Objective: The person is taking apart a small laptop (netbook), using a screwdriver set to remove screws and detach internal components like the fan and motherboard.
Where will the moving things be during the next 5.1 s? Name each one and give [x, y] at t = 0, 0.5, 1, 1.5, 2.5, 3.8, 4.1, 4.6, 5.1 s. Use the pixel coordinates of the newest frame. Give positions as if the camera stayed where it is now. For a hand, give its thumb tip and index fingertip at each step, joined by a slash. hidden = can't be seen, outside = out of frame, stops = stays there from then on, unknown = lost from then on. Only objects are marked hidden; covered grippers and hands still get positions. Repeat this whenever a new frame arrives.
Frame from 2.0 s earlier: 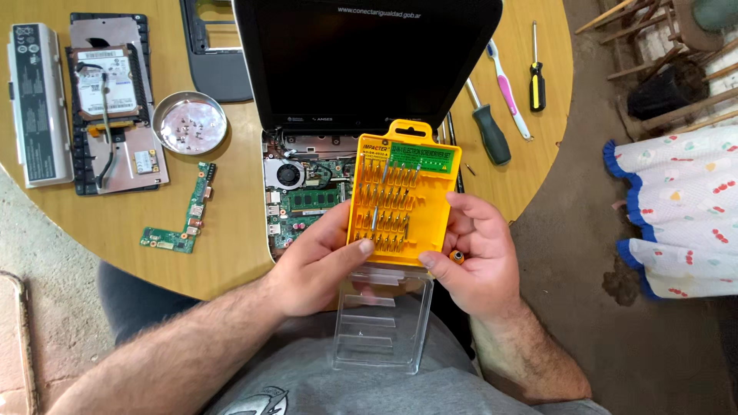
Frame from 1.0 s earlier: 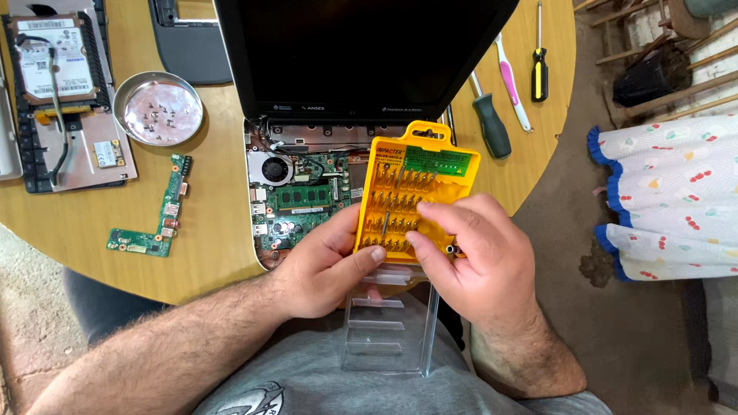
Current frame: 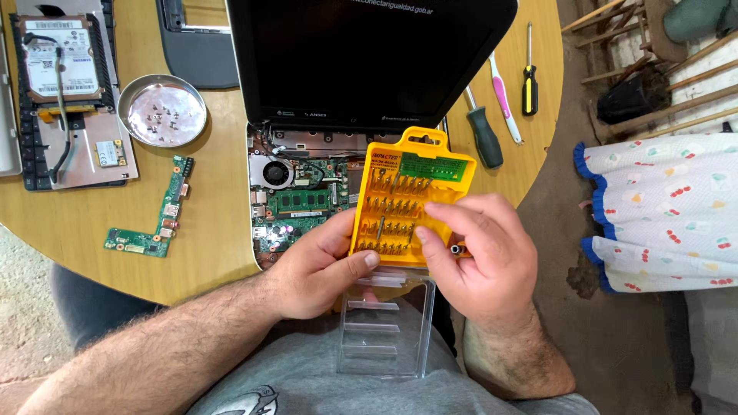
yellow screwdriver bit case with clear lid: [404, 228] [404, 225] [398, 229] [401, 230] [409, 232] [402, 236] [380, 236] [24, 199] outside
orange-red screwdriver handle: [459, 249] [432, 267] [431, 267] [441, 273] [474, 267] [472, 222] [536, 258] [489, 300] [473, 298]
small silver screwdriver bit: hidden hidden hidden hidden hidden [425, 193] [484, 221] [442, 287] [427, 290]
left hand: [376, 258]/[401, 218] [377, 263]/[401, 224] [378, 265]/[399, 228] [380, 267]/[402, 234] [378, 264]/[400, 231] [379, 269]/[401, 237] [367, 278]/[376, 229] [110, 212]/[98, 159] outside
right hand: [422, 223]/[430, 201] [396, 236]/[388, 223] [396, 243]/[395, 213] [401, 246]/[408, 226] [435, 234]/[439, 232] [441, 194]/[436, 192] [497, 223]/[499, 214] [454, 289]/[453, 280] [440, 291]/[438, 286]

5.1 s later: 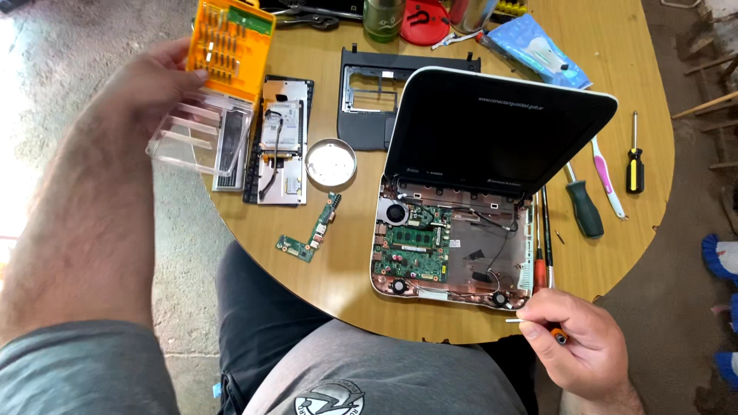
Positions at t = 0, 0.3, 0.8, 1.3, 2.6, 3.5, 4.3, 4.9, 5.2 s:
yellow screwdriver bit case with clear lid: [225, 67] [263, 62] [276, 65] [282, 52] [320, 86] [320, 86] [320, 86] [320, 86] hidden
orange-red screwdriver handle: [558, 334] [555, 331] [551, 326] [545, 319] [532, 337] [517, 325] [516, 347] [528, 379] [530, 352]
small silver screwdriver bit: [513, 320] [511, 317] [507, 313] [502, 309] [492, 319] hidden [482, 331] [477, 347] [462, 333]
left hand: [203, 83]/[215, 50] [243, 65]/[254, 45] [230, 39]/[238, 35] [182, 17]/outside [487, 334]/[499, 313] [477, 325]/[483, 324] [484, 328]/[481, 325] [479, 349]/[474, 341] [459, 346]/[457, 326]
right hand: [526, 322]/[524, 318] [524, 320]/[520, 315] [520, 316]/[518, 309] [514, 311]/[511, 305] [491, 319]/[494, 319] [509, 323]/[504, 323] [495, 344]/[500, 331] [511, 386]/[528, 385] [532, 364]/[563, 349]

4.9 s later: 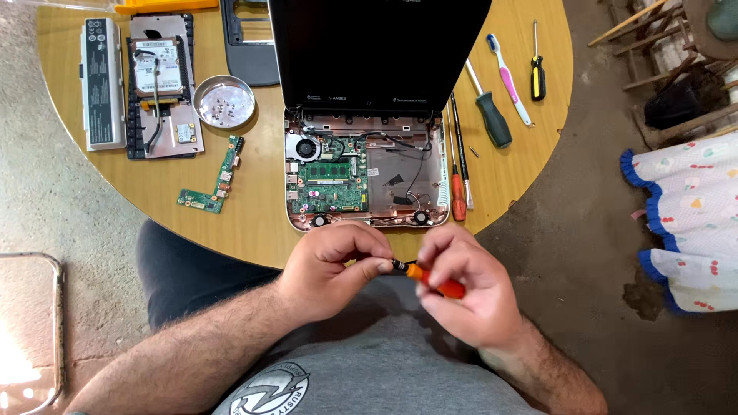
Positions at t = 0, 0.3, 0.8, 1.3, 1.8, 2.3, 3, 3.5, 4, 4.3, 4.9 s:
orange-red screwdriver handle: [438, 282] [432, 253] [312, 144] [310, 143] [311, 146] [310, 145] [299, 148] [290, 141] [293, 137] [283, 149] [289, 138]
small silver screwdriver bit: [389, 263] [367, 250] [280, 150] [286, 149] [289, 152] [290, 152] [281, 151] [271, 146] stops
left hand: [391, 265]/[385, 258] [368, 264]/[366, 246] [268, 169]/[287, 160] [269, 165]/[282, 162] [265, 156]/[273, 166] [268, 159]/[273, 170] [268, 165]/[275, 171] [271, 161]/[275, 169] [268, 165]/[277, 168] [272, 165]/[280, 166] [268, 159]/[275, 164]
right hand: [424, 293]/[437, 287] [435, 264]/[461, 243] [316, 155]/[313, 127] [316, 151]/[317, 130] [316, 153]/[316, 132] [316, 153]/[315, 129] [308, 159]/[298, 135] [299, 144]/[301, 136] [299, 141]/[308, 130] [293, 158]/[280, 145] [295, 145]/[297, 127]

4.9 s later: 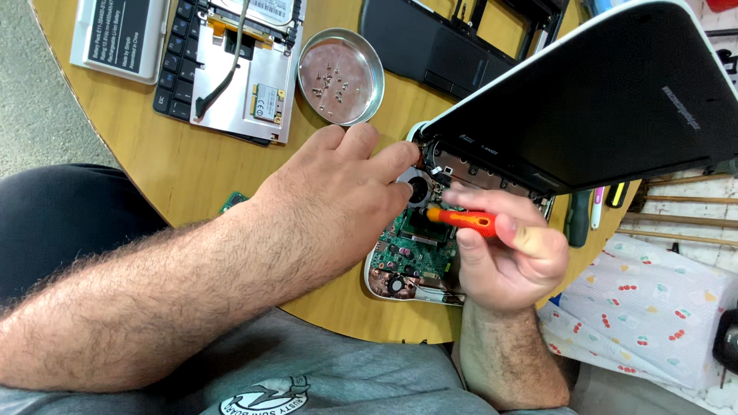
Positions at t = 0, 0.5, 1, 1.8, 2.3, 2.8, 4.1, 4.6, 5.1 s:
orange-red screwdriver handle: [464, 220] [459, 218] [464, 209] [457, 215] [467, 227] [460, 237] hidden [553, 342] [535, 353]
small silver screwdriver bit: [421, 211] [418, 211] [418, 207] [416, 209] [422, 213] hidden hidden [530, 319] [513, 335]
left hand: [377, 196]/[382, 204] [375, 202]/[384, 203] [372, 204]/[381, 205] [372, 204]/[380, 203] [383, 237]/[384, 205] [413, 232]/[392, 221] [426, 311]/[415, 290] outside outside
right hand: [466, 232]/[494, 220] [447, 218]/[463, 227] [443, 212]/[491, 205] [429, 212]/[451, 221] [452, 229]/[509, 237] [442, 240]/[478, 269] [471, 305]/[479, 304] [531, 325]/[531, 321] [515, 344]/[513, 338]

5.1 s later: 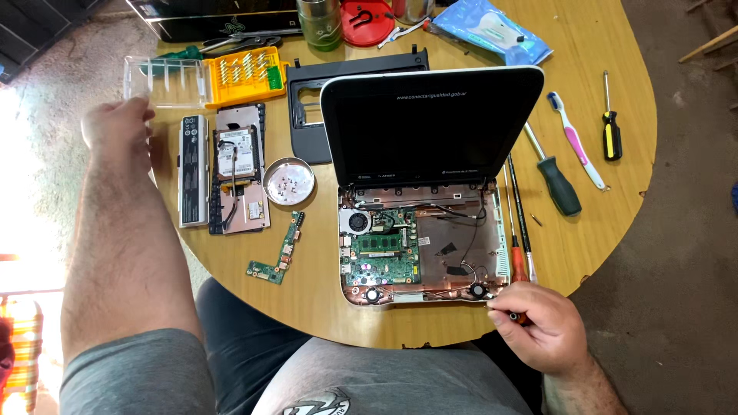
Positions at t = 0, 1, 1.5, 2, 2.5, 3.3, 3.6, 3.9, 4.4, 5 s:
yellow screwdriver bit case with clear lid: [231, 80] [182, 108] [356, 257] [385, 282] [387, 295] [391, 301] [395, 308] [399, 305] [405, 303] [401, 295]
orange-red screwdriver handle: [518, 316] [499, 319] [463, 301] [485, 319] [488, 325] [528, 337] [510, 359] [490, 381] [435, 367] [426, 353]
small silver screwdriver bit: [488, 303] [466, 309] [443, 303] [460, 322] hidden hidden hidden hidden hidden hidden
left hand: [149, 101]/[139, 103] [20, 143]/[46, 152] [215, 252]/[226, 261] [272, 287]/[309, 263] [342, 315]/[359, 281] [356, 337]/[364, 288] [362, 347]/[366, 292] [369, 344]/[379, 298] [374, 344]/[382, 304] [372, 333]/[378, 288]
right hand: [491, 311]/[491, 307] [472, 317]/[469, 313] [449, 307]/[442, 305] [468, 322]/[466, 328] [471, 331]/[469, 334] [486, 336]/[502, 297] [485, 364]/[488, 357] [455, 360]/[444, 351] [413, 364]/[413, 335] [434, 351]/[422, 333]

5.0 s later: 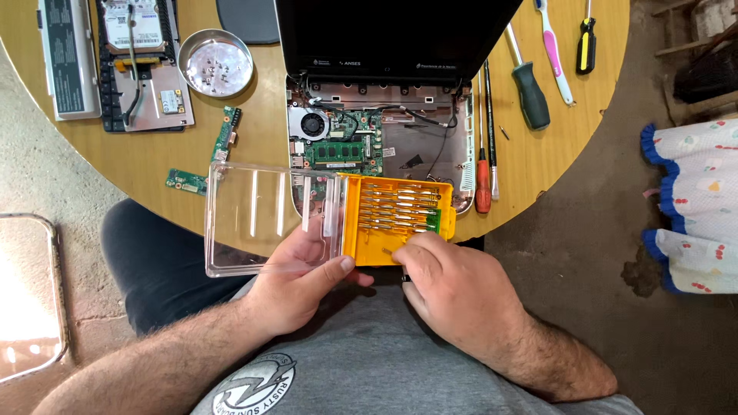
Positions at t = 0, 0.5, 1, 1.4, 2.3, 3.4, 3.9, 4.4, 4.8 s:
orange-red screwdriver handle: [407, 278] hidden hidden hidden hidden hidden hidden hidden [486, 275]
left hand: [350, 261]/[355, 211] [347, 259]/[353, 211] [347, 256]/[357, 223] [354, 260]/[365, 230] [345, 254]/[350, 213] [348, 254]/[353, 221] [353, 257]/[359, 229] [357, 262]/[363, 231] [334, 254]/[349, 221]
right hand: [414, 275]/[404, 258] [410, 265]/[389, 258] [408, 268]/[388, 259] [404, 272]/[418, 276] [415, 259]/[416, 254] [406, 269]/[414, 261] [404, 285]/[416, 281] [404, 283]/[404, 280] [483, 280]/[473, 265]

